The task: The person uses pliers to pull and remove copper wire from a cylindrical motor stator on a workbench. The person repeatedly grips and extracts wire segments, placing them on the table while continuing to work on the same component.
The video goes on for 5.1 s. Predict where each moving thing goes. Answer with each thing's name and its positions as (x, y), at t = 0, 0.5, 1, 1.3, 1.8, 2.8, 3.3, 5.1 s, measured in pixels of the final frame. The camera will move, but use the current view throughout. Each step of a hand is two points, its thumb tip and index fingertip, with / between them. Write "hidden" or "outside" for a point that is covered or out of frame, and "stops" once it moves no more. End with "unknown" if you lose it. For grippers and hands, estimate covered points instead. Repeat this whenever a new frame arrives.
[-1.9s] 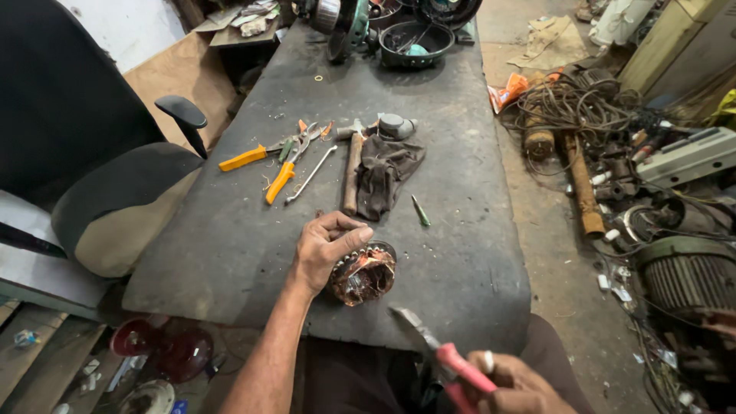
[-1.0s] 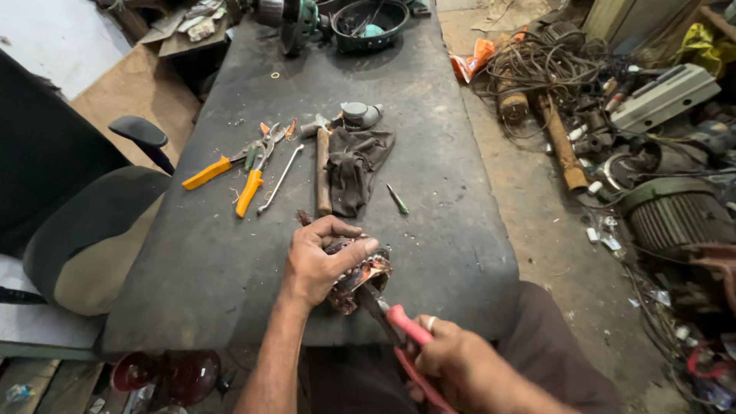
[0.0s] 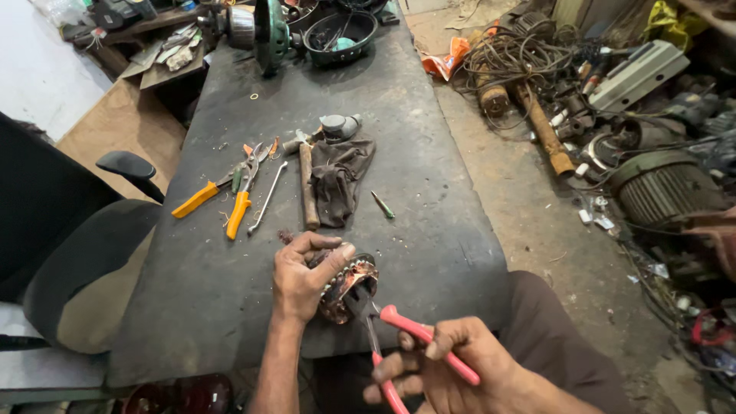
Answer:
motor stator with copper windings: (344, 286) (341, 286) (343, 286) (347, 286) (351, 285) (362, 275) (349, 281) (356, 265)
red-handled pliers: (385, 334) (368, 332) (379, 337) (392, 343) (404, 338) (419, 318) (384, 325) (371, 305)
left hand: (347, 252)/(340, 244) (332, 247)/(330, 243) (334, 249)/(331, 243) (349, 264)/(338, 255) (355, 257)/(344, 250) (388, 262)/(372, 251) (355, 247)/(351, 239) (358, 236)/(345, 237)
right hand: (440, 352)/(410, 348) (391, 379)/(389, 334) (412, 400)/(403, 362) (454, 365)/(427, 363) (458, 396)/(423, 355) (450, 309)/(428, 316) (427, 386)/(419, 339) (381, 348)/(376, 309)

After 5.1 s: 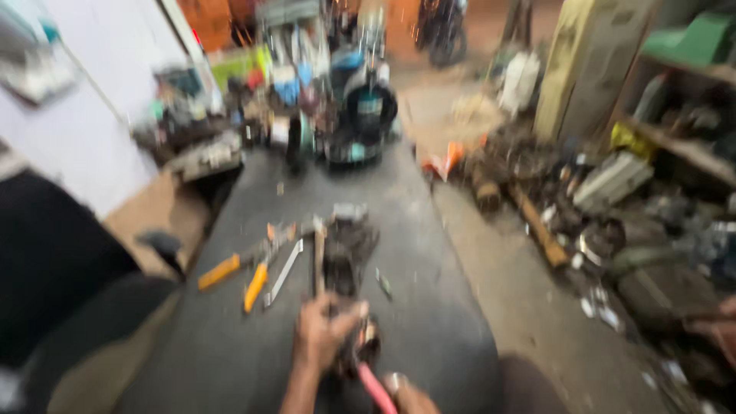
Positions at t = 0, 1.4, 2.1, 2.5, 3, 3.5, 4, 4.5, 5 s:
motor stator with copper windings: (358, 340) (351, 353) (349, 355) (344, 354) (345, 354) (351, 352) stops
red-handled pliers: (370, 383) (381, 384) (361, 403) (375, 407) outside (353, 396) outside outside (405, 412)
left hand: (361, 312)/(349, 313) (352, 315)/(340, 325) (344, 316)/(344, 321) (337, 314)/(335, 328) (339, 317)/(338, 327) (355, 317)/(350, 321) (357, 316)/(352, 318) (354, 314)/(350, 321) (355, 319)/(346, 322)
right hand: outside/(375, 388) (414, 390)/(392, 392) outside outside outside outside/(379, 408) outside outside outside

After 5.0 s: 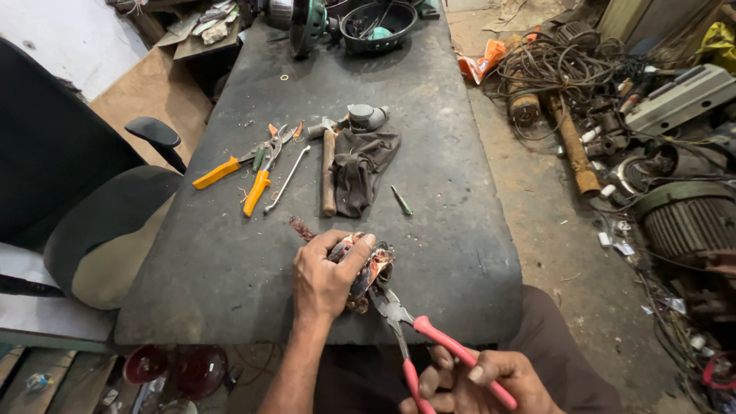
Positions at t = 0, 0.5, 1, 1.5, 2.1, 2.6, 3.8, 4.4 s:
red-handled pliers: (415, 340) (409, 343) (406, 345) (427, 351) (420, 329) (404, 340) (406, 345) (403, 336)
left hand: (367, 238)/(356, 239) (363, 240)/(350, 238) (351, 243)/(345, 241) (366, 242)/(355, 241) (388, 253)/(369, 247) (375, 240)/(361, 236) (384, 255)/(364, 246) (363, 240)/(348, 244)
right hand: (480, 376)/(440, 358) (432, 386)/(428, 369) (432, 396)/(426, 375) (465, 390)/(430, 351) (451, 340)/(427, 337) (421, 376)/(423, 378) (435, 361)/(418, 360) (424, 356)/(415, 354)

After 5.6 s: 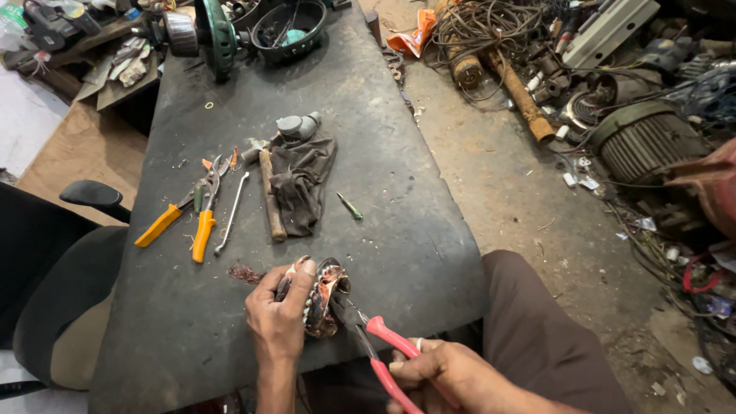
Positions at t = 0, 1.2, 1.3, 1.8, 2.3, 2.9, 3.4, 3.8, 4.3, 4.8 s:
motor stator with copper windings: (319, 296) (321, 292) (320, 289) (315, 289) (323, 284) (322, 295) (327, 283) (330, 279) (332, 277) (334, 274)
red-handled pliers: (376, 342) (345, 322) (342, 319) (347, 318) (395, 182) (389, 182) stops
small green screwdriver: (350, 207) (350, 207) (350, 207) (350, 207) (350, 207) (400, 233) (356, 298) (359, 289) (358, 284) hidden
left hand: (305, 265)/(301, 264) (313, 252)/(314, 261) (310, 246)/(315, 258) (302, 251)/(309, 257) (316, 240)/(313, 261) (322, 262)/(314, 259) (327, 244)/(320, 258) (336, 241)/(322, 250) (337, 237)/(322, 245) (342, 236)/(322, 246)
right hand: (396, 374)/(392, 361) (383, 360)/(369, 327) (377, 356)/(364, 320) (375, 348)/(367, 348) (407, 210)/(409, 187) (405, 239)/(384, 229) (373, 304)/(358, 295) (377, 298)/(360, 287) (376, 295)/(362, 287) (371, 305)/(356, 298)

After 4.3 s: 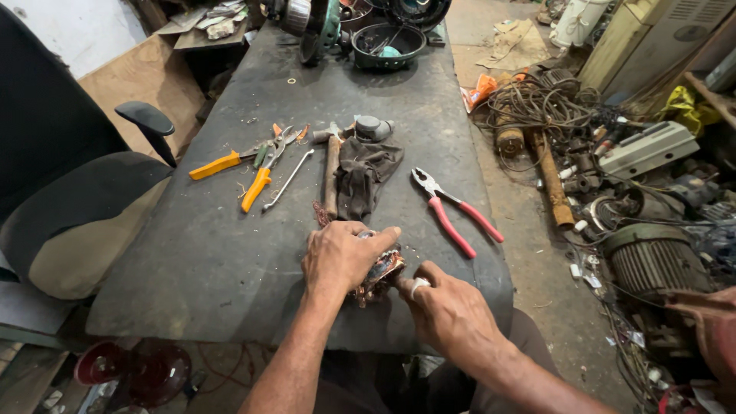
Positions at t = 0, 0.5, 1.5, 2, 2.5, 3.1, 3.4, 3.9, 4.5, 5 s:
motor stator with copper windings: (374, 268) (376, 265) (371, 269) (372, 270) (370, 259) (361, 279) (344, 281) (349, 278) (350, 276) (351, 270)
small green screwdriver: (397, 282) hidden hidden hidden hidden (385, 298) (381, 300) (377, 297) (415, 256) (416, 215)
left hand: (396, 232)/(370, 236) (400, 233)/(370, 237) (387, 233)/(366, 241) (374, 234)/(364, 252) (372, 223)/(355, 243) (359, 235)/(356, 243) (329, 242)/(344, 248) (342, 232)/(350, 245) (344, 228)/(351, 242) (346, 222)/(353, 240)
right hand: (410, 299)/(399, 287) (404, 306)/(393, 294) (396, 320)/(396, 313) (394, 280)/(379, 266) (395, 284)/(388, 273) (392, 300)/(391, 295) (388, 307)/(388, 299) (378, 308)/(382, 297) (417, 263)/(409, 259) (443, 229)/(454, 215)

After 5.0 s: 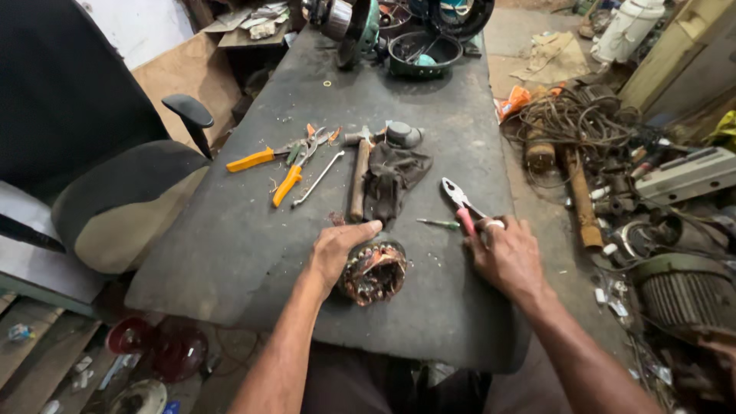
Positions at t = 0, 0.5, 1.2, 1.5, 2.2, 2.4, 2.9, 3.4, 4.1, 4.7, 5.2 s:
motor stator with copper windings: (373, 271) (373, 274) (376, 281) (379, 282) (378, 278) (375, 280) (383, 284) stops
red-handled pliers: (468, 213) (481, 350) (424, 340) (425, 338) (388, 318) (392, 340) (415, 346) (408, 354) (386, 325) (418, 353) (403, 357)
left hand: (372, 225)/(376, 243) (373, 228)/(372, 248) (379, 240)/(378, 252) (385, 245)/(381, 251) (385, 230)/(383, 248) (381, 236)/(381, 249) (392, 243)/(383, 246) (385, 246)/(377, 244) (384, 246)/(378, 247) (391, 249)/(383, 251) (393, 246)/(385, 251)
right hand: (467, 240)/(478, 227) outside/(489, 387) (476, 369)/(448, 367) (478, 354)/(451, 359) (410, 381)/(413, 357) (415, 406)/(408, 362) (468, 385)/(445, 377) (428, 403)/(416, 377) (390, 379)/(381, 347) outside/(452, 391) outside/(411, 392)

